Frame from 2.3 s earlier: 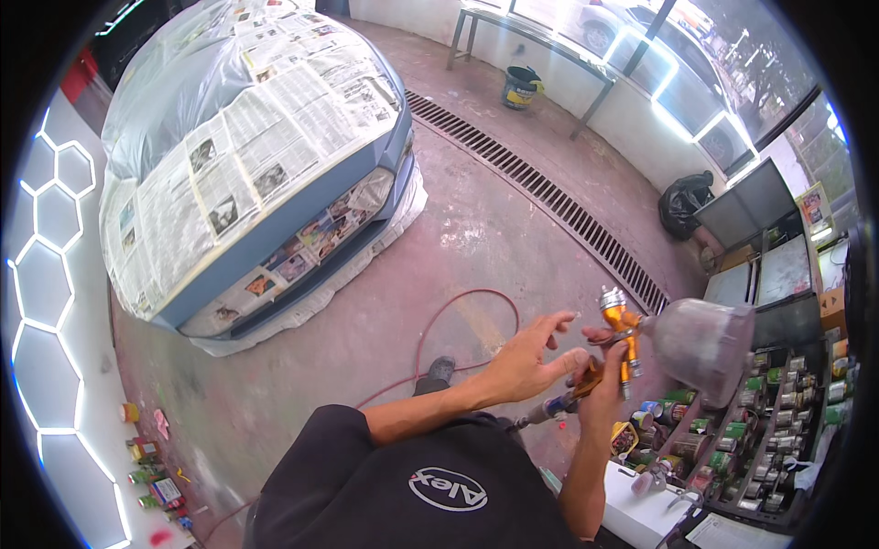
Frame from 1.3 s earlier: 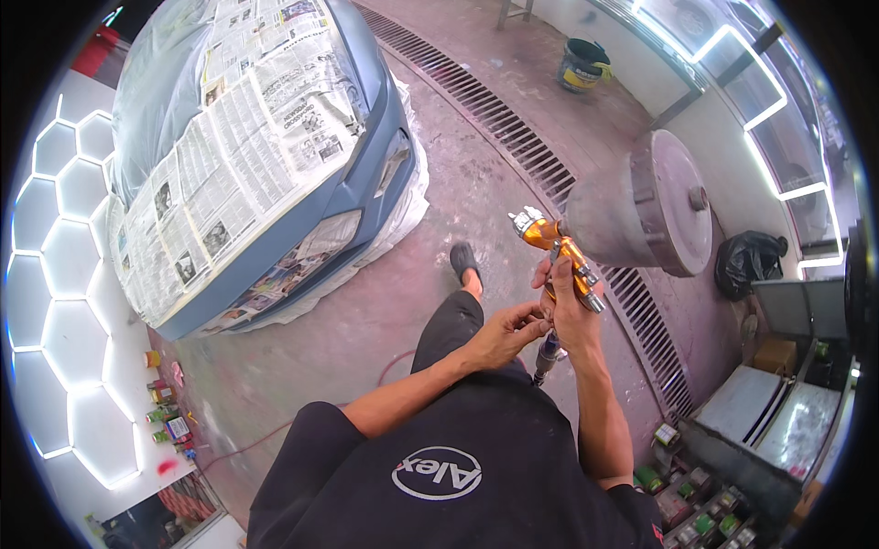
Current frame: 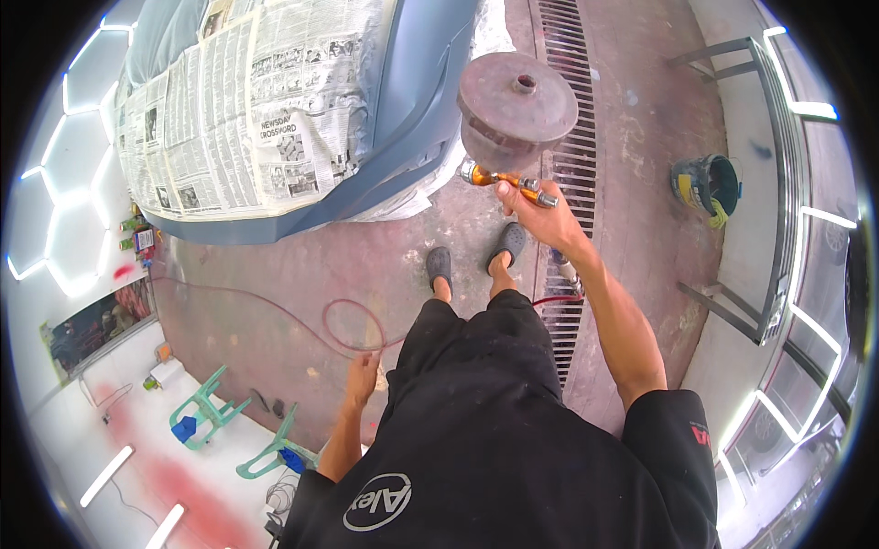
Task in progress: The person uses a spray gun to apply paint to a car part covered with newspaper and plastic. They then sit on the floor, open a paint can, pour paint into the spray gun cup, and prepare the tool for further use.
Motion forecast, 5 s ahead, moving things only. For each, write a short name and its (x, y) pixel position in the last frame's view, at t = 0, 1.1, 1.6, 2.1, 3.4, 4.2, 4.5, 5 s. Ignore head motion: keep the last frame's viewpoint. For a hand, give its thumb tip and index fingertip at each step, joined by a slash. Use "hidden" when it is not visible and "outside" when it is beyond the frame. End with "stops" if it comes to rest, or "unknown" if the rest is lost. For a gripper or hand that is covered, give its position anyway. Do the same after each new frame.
orange spray gun with paint cup and air hose: (505, 176) (550, 96) (550, 138) (481, 229) (575, 211) (528, 183) (542, 151) (551, 87)
round gray paint cup lid: (518, 96) (551, 26) (528, 104) (450, 252) (636, 182) (542, 150) (548, 113) (555, 32)
left hand: (377, 357)/(372, 355) (408, 394)/(406, 387) (431, 401)/(430, 392) (447, 407)/(446, 405) (455, 408)/(448, 401) (549, 369)/(524, 371) (621, 312)/(603, 296) (657, 260)/(651, 255)
right hand: (494, 186)/(499, 200) (540, 97)/(547, 120) (539, 142)/(539, 136) (486, 237)/(484, 217) (565, 216)/(562, 225) (523, 188)/(527, 198) (538, 155)/(536, 160) (551, 82)/(553, 103)

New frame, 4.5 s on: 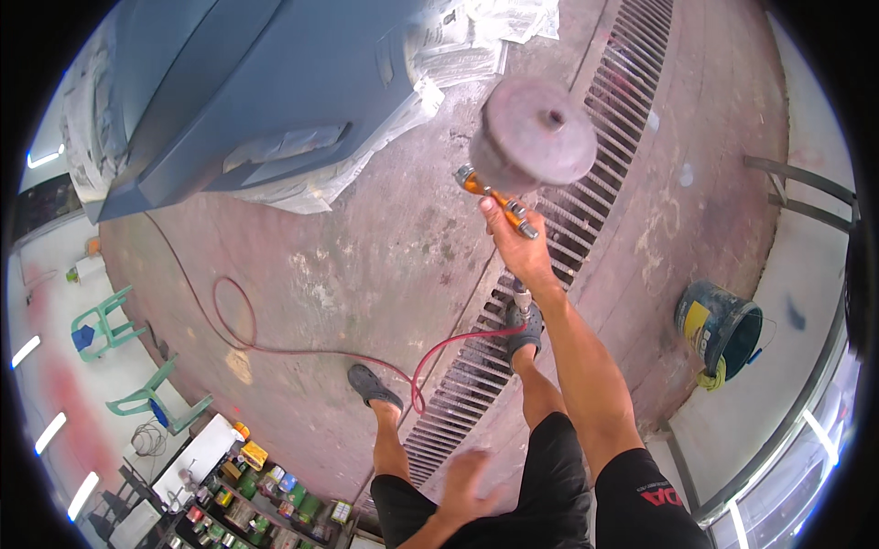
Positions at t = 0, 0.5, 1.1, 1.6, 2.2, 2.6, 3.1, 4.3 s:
orange spray gun with paint cup and air hose: (497, 195) (566, 72) hidden outside outside outside outside hidden
round gray paint cup lid: (541, 129) outside hidden hidden hidden outside (656, 50) hidden
left hand: (505, 489)/(491, 457) (600, 446)/(596, 431) (706, 423)/(701, 390) (753, 303)/(747, 289) (752, 284)/(750, 270) (752, 293)/(747, 279) (748, 283)/(745, 278) (751, 259)/(743, 264)
right hand: (482, 201)/(481, 206) (569, 59)/(555, 108) unknown

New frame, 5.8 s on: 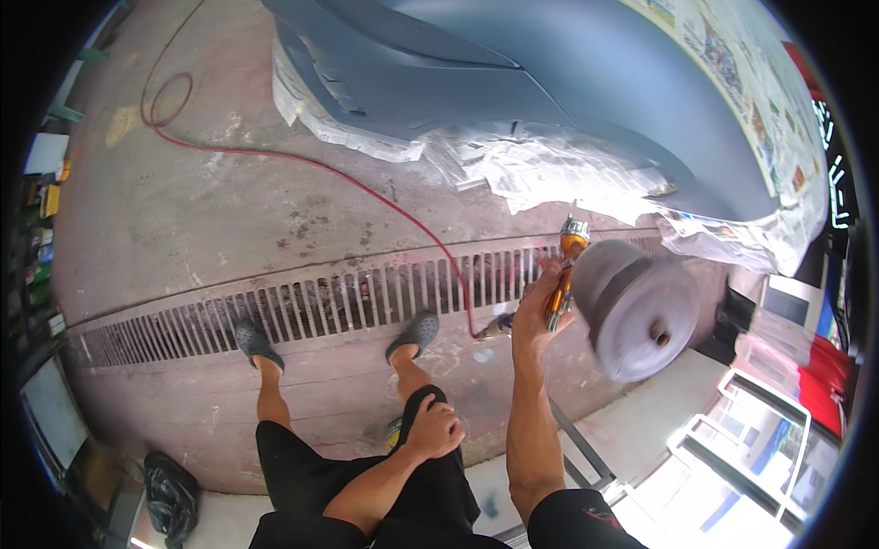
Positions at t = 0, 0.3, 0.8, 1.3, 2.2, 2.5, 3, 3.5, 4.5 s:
orange spray gun with paint cup and air hose: (574, 268) (550, 245) (630, 242) (411, 183) (456, 207) (319, 126) (692, 175) (418, 253) (287, 165)
round gray paint cup lid: (648, 323) (695, 280) (748, 251) (577, 128) (497, 142) (309, 36) (808, 166) (425, 204) (278, 129)
left hand: (459, 430)/(454, 428) (420, 437)/(423, 426) (284, 432)/(283, 426) (278, 435)/(277, 428) (246, 425)/(249, 421) (244, 423)/(247, 418) (239, 424)/(241, 422) (234, 440)/(238, 433) (180, 456)/(186, 457)
right hand: (548, 261)/(542, 264) (519, 248)/(506, 258) (620, 234)/(582, 250) (367, 194)/(376, 204) (425, 210)/(432, 196) (293, 131)/(321, 129) (675, 166)/(632, 197) (407, 244)/(413, 234) (276, 175)/(290, 181)

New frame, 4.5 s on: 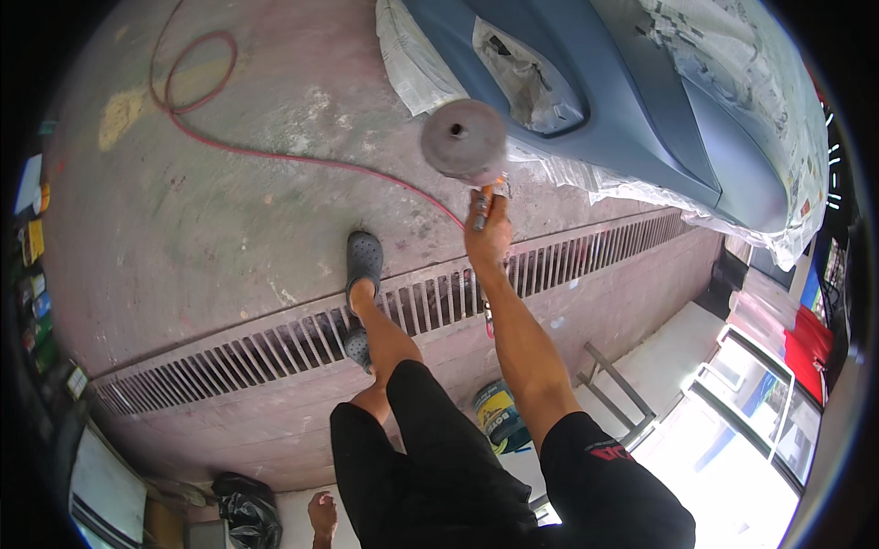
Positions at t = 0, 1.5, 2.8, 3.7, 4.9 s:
orange spray gun with paint cup and air hose: (483, 185) (412, 171) hidden hidden hidden
round gray paint cup lid: (463, 137) (428, 129) hidden hidden hidden
left hand: (327, 495)/(330, 491) (191, 420)/(197, 419) (82, 300)/(72, 256) unknown
right hand: (474, 197)/(485, 202) (397, 140)/(411, 133) unknown

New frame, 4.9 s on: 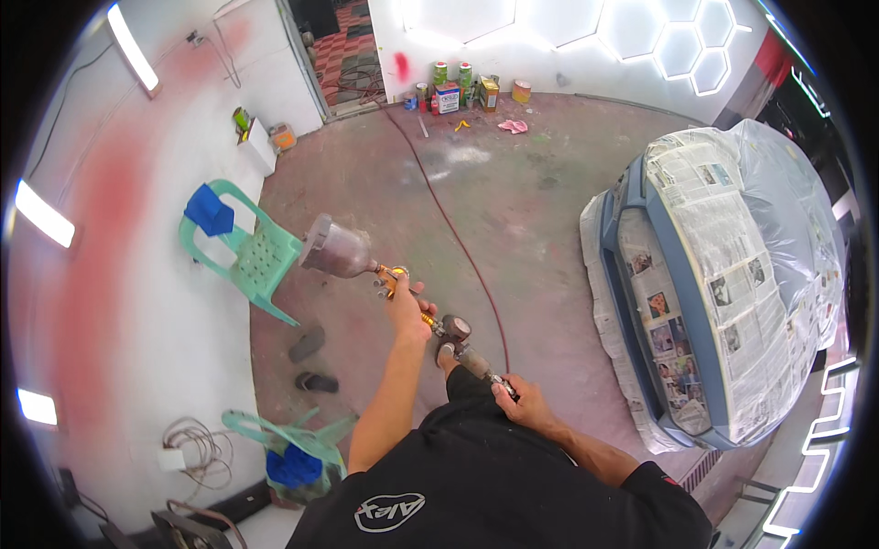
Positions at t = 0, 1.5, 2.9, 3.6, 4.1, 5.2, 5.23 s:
orange spray gun with paint cup and air hose: (390, 279) (405, 31) (474, 55) (486, 92) (483, 100) (470, 121) (470, 121)
round gray paint cup lid: (316, 242) (373, 11) (478, 42) (466, 88) (455, 122) (455, 115) (455, 115)
left hand: (400, 275)/(406, 279) (415, 39)/(414, 37) (473, 51)/(483, 43) (459, 83)/(465, 89) (449, 117)/(448, 126) (470, 122)/(468, 122) (470, 122)/(468, 122)
right hand: (494, 388)/(497, 384) (432, 65)/(445, 67) (465, 55)/(474, 49) (479, 91)/(492, 89) (478, 99)/(485, 97) (492, 98)/(504, 95) (493, 98)/(506, 95)

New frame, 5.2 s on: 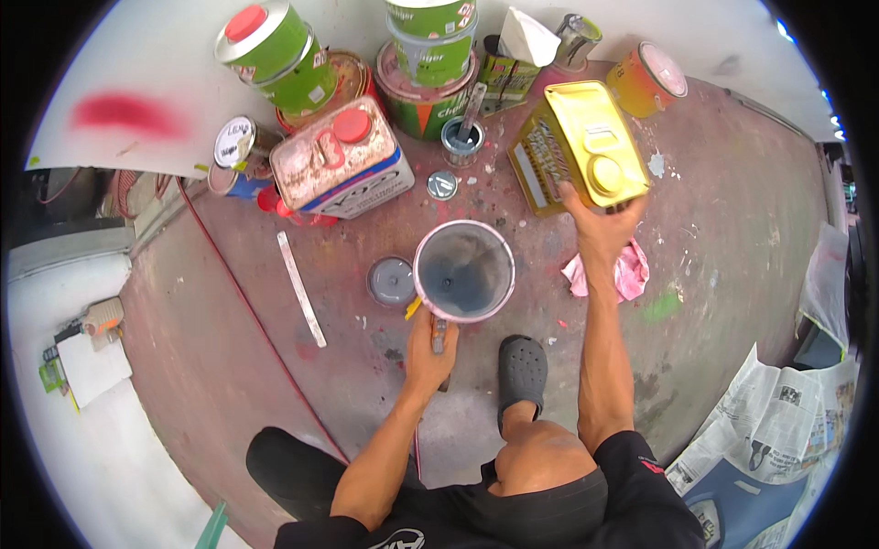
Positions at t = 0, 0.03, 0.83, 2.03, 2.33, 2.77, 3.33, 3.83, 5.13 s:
orange spray gun with paint cup and air hose: (450, 302) (452, 296) (513, 316) (460, 321) (449, 332) (442, 316) (432, 340) (419, 348) (323, 279)
gold rectangular thinner can: (582, 148) (588, 150) (681, 370) (623, 174) (598, 168) (604, 171) stops
left hand: (450, 323)/(442, 306) (452, 321)/(443, 303) (502, 347)/(491, 313) (462, 350)/(446, 323) (454, 352)/(439, 330) (442, 350)/(436, 330) (434, 364)/(427, 346) (420, 366)/(406, 346) (347, 287)/(346, 291)
right hand: (562, 184)/(622, 167) (570, 194)/(630, 175) (669, 412)/(748, 395) (620, 210)/(672, 202) (590, 195)/(644, 188) (620, 260)/(646, 250) (616, 289)/(631, 285) (521, 332)/(525, 331) (435, 290)/(446, 252)

